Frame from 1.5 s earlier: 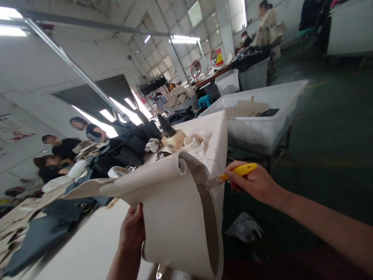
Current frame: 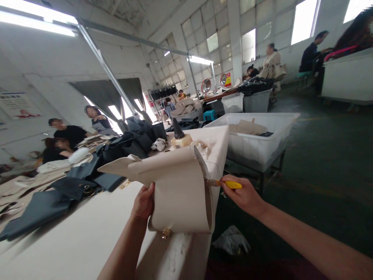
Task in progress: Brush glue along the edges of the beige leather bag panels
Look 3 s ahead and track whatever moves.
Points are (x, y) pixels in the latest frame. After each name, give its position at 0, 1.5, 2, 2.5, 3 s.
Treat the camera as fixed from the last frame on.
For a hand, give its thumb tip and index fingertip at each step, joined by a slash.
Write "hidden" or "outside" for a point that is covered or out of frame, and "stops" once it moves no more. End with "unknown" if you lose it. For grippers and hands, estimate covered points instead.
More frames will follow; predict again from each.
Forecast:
yellow-handled glue brush: (223, 184) (222, 188) (225, 185) (221, 171) (227, 189)
right hand: (222, 185)/(222, 189) (221, 189)/(222, 193) (222, 181)/(223, 188) (217, 169)/(219, 175) (223, 183)/(225, 190)

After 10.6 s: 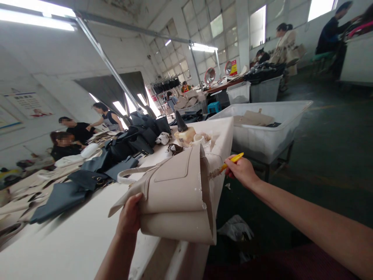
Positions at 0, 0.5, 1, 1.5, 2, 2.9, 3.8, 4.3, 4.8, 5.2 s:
beige leather bag: (172, 194) (174, 196) (173, 199) (176, 197) (177, 198) (184, 205) (183, 198) (163, 157) (169, 177) (173, 193)
yellow-handled glue brush: (226, 164) (232, 177) (231, 179) (240, 204) (243, 208) (275, 197) (275, 194) (269, 185) (235, 166) (211, 164)
left hand: (141, 192)/(144, 186) (145, 194)/(145, 190) (144, 196)/(147, 186) (146, 196)/(147, 184) (144, 198)/(146, 189) (163, 187)/(168, 176) (159, 179)/(158, 172) (134, 171)/(128, 163) unknown
right hand: (226, 161)/(225, 164) (230, 172)/(230, 177) (229, 173)/(228, 178) (236, 194)/(236, 201) (239, 198)/(239, 205) (272, 192)/(271, 194) (275, 187)/(272, 190) (269, 180)/(266, 182) (234, 160)/(234, 163) (209, 161)/(211, 166)

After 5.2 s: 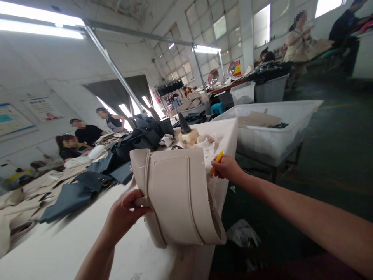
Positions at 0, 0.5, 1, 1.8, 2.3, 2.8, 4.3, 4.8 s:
yellow-handled glue brush: (214, 167) (216, 165) (226, 180) (229, 164) (207, 131) (213, 133) (229, 174) (230, 184)
right hand: (213, 164)/(214, 169) (213, 163)/(215, 170) (222, 177)/(225, 185) (227, 160)/(227, 164) (207, 127)/(206, 130) (214, 129)/(212, 132) (226, 169)/(228, 174) (226, 179)/(227, 184)

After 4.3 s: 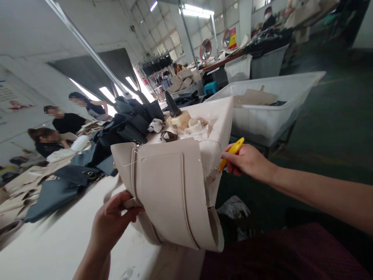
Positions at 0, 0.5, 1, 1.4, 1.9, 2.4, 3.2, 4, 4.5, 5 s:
yellow-handled glue brush: (225, 161) (226, 173) (227, 171) (226, 166) (209, 139) (223, 155) (204, 142) (226, 169) (226, 171) (237, 163)
left hand: (140, 207)/(136, 201) (139, 206)/(134, 201) (139, 206)/(134, 202) (140, 206)/(136, 202) (140, 207)/(135, 205) (137, 208)/(131, 204) (139, 204)/(131, 195) stops
right hand: (221, 156)/(223, 162) (221, 167)/(223, 174) (223, 166)/(223, 172) (222, 162)/(224, 167) (207, 137)/(208, 144) (219, 152)/(220, 159) (202, 141)/(204, 147) (223, 165)/(223, 172) (223, 164)/(224, 170) (233, 157)/(234, 163)

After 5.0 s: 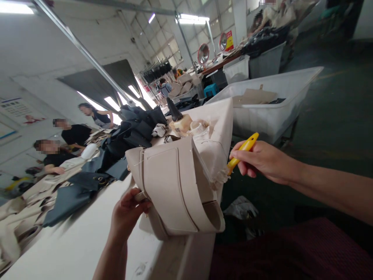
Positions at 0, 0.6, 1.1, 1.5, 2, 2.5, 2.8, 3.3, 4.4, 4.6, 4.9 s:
yellow-handled glue brush: (235, 159) (243, 175) (245, 146) (220, 144) (226, 143) (218, 135) (205, 134) (205, 136) (203, 139) (207, 139) (209, 139)
left hand: (149, 203)/(139, 194) (150, 203)/(138, 194) (148, 202)/(138, 193) (147, 202)/(136, 191) (148, 201)/(138, 191) (156, 188)/(150, 185) stops
right hand: (232, 154)/(233, 160) (238, 171)/(239, 177) (245, 139)/(244, 145) (222, 141)/(222, 142) (225, 137)/(223, 143) (217, 131)/(215, 136) (206, 130)/(204, 135) (206, 133)/(205, 138) (204, 137)/(203, 139) (209, 135)/(207, 138) (211, 135)/(209, 137)

